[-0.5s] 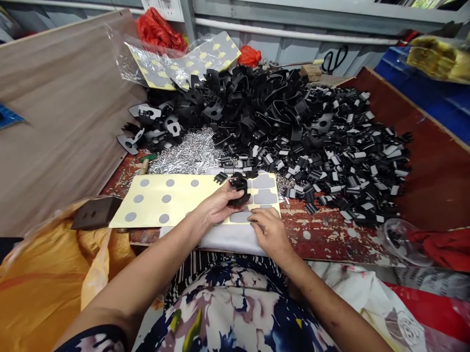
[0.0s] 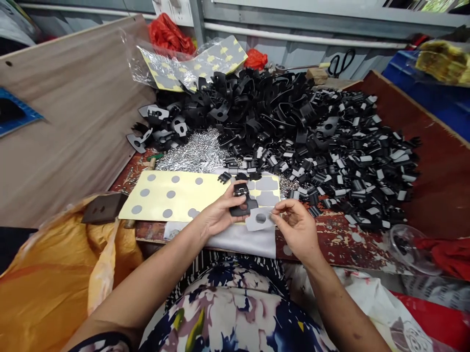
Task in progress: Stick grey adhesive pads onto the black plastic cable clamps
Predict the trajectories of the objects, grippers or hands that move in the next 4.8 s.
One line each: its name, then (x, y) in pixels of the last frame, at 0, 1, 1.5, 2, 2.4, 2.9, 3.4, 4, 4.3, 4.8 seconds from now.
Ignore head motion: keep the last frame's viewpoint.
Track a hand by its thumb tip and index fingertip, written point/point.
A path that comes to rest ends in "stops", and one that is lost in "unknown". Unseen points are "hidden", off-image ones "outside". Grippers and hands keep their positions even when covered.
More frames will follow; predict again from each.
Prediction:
black plastic cable clamp: (242, 199) (239, 207) (195, 206) hidden hidden hidden hidden hidden hidden hidden
black plastic cable clamp: hidden hidden hidden (228, 138) (216, 190) (221, 190) (233, 201) (234, 202) (233, 202) (229, 217)
grey adhesive pad: (260, 220) (236, 217) hidden hidden hidden hidden hidden hidden hidden hidden
grey adhesive pad: (240, 199) (240, 199) (240, 199) (240, 199) (241, 198) (241, 197) (234, 209) (233, 210) (232, 210) (227, 230)
left hand: (248, 197)/(246, 183) (242, 203)/(244, 190) (215, 222)/(212, 199) unknown
right hand: (271, 214)/(276, 212) (255, 211)/(254, 212) (251, 199)/(251, 194) (235, 143)/(226, 140) (231, 197)/(221, 198) (257, 207)/(250, 207) (248, 203)/(250, 197) (246, 204)/(246, 201) (247, 204)/(244, 203) (237, 218)/(244, 188)

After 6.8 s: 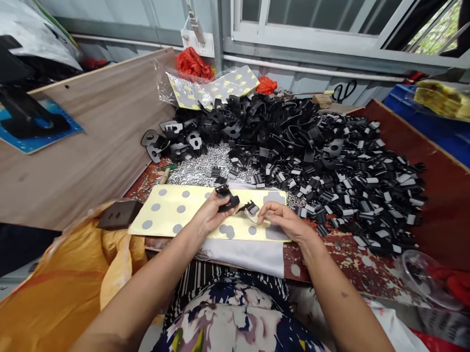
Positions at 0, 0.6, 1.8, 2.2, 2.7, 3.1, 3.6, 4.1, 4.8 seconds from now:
black plastic cable clamp: (227, 198) (247, 222) (246, 216) (245, 216) (244, 216) (240, 215) (233, 213) (216, 207) (238, 219)
grey adhesive pad: (252, 214) (268, 204) (247, 225) (246, 225) (245, 227) (243, 228) (241, 223) (226, 217) (237, 232)
left hand: (233, 198)/(225, 189) (254, 225)/(256, 208) (237, 203)/(247, 199) (237, 203)/(246, 200) (246, 214)/(246, 200) (248, 220)/(237, 205) (245, 217)/(231, 202) (234, 211)/(220, 194) (235, 227)/(239, 212)
right hand: (265, 216)/(261, 217) (276, 201)/(278, 197) (260, 217)/(265, 215) (259, 217)/(264, 216) (259, 220)/(260, 220) (250, 222)/(262, 214) (247, 223)/(246, 223) (259, 229)/(268, 221) (252, 220)/(250, 219)

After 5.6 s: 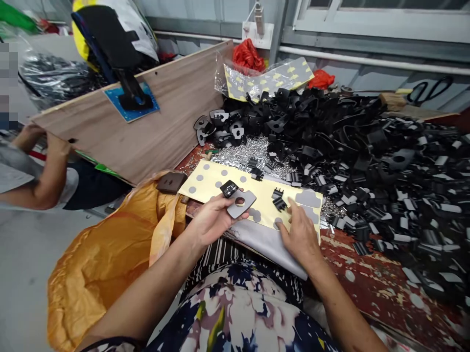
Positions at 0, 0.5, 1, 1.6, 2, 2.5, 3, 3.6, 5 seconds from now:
black plastic cable clamp: (236, 198) (188, 208) hidden hidden hidden hidden hidden hidden hidden
black plastic cable clamp: hidden hidden (307, 155) (305, 210) (315, 207) (312, 218) (308, 220) (308, 222) hidden
grey adhesive pad: (241, 203) (200, 225) hidden hidden hidden hidden hidden hidden hidden
grey adhesive pad: (309, 232) (309, 232) (309, 232) (309, 232) (306, 232) (320, 236) (308, 228) (307, 232) hidden
left hand: (237, 200)/(237, 193) (205, 207)/(199, 193) (208, 226)/(209, 206) (309, 214)/(309, 197) (321, 212)/(320, 197) (315, 204)/(319, 205) (308, 204)/(314, 205) (319, 228)/(311, 208) (255, 232)/(257, 218)
right hand: (281, 220)/(284, 206) (290, 222)/(282, 216) (309, 162)/(306, 145) (335, 227)/(328, 222) (316, 244)/(311, 244) (335, 236)/(338, 229) (320, 230)/(321, 227) (319, 233)/(321, 229) (379, 191)/(371, 185)

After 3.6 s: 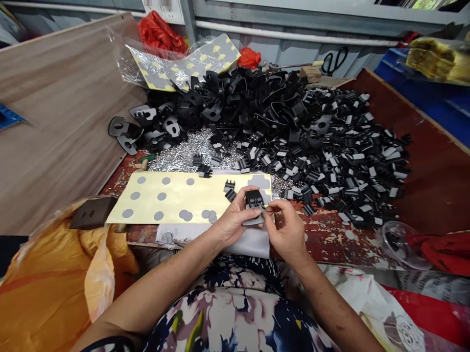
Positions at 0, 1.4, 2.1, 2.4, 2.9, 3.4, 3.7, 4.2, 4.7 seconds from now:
black plastic cable clamp: hidden (310, 159) (253, 183) (241, 180) (259, 177) (260, 178) (255, 197) (252, 201) (252, 201)
grey adhesive pad: (260, 197) (260, 197) (260, 197) (250, 203) (261, 199) (262, 198) (261, 208) (252, 209) (254, 209)
left hand: (262, 210)/(257, 191) (195, 240)/(200, 222) (259, 188)/(252, 169) (249, 180)/(235, 165) (264, 183)/(264, 164) (269, 181)/(264, 165) (250, 181)/(259, 180) (244, 185)/(253, 183) (245, 185)/(254, 184)
right hand: (268, 213)/(267, 208) (309, 157)/(303, 154) (270, 201)/(265, 201) (263, 227)/(256, 224) (273, 204)/(273, 201) (271, 216)/(270, 209) (275, 204)/(280, 198) (267, 204)/(272, 200) (268, 204)/(274, 201)

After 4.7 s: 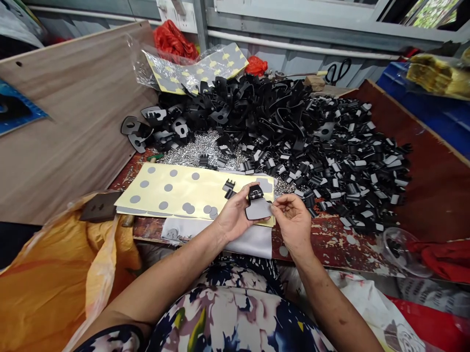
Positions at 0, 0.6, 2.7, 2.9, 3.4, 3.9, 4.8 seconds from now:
black plastic cable clamp: (257, 201) (254, 200) (241, 208) (243, 210) (242, 213) (239, 207) (233, 215)
grey adhesive pad: (258, 209) (256, 212) (247, 217) (253, 216) (250, 215) (249, 214) (241, 225)
left hand: (250, 185)/(259, 185) (264, 206)/(253, 189) (249, 217)/(238, 193) (255, 214)/(237, 198) (248, 216)/(238, 201) (252, 209)/(236, 199) (249, 212)/(235, 207)
right hand: (272, 205)/(278, 202) (266, 208)/(270, 206) (338, 215)/(327, 215) (271, 210)/(263, 213) (256, 204)/(259, 214) (277, 202)/(277, 188) (251, 206)/(248, 209)

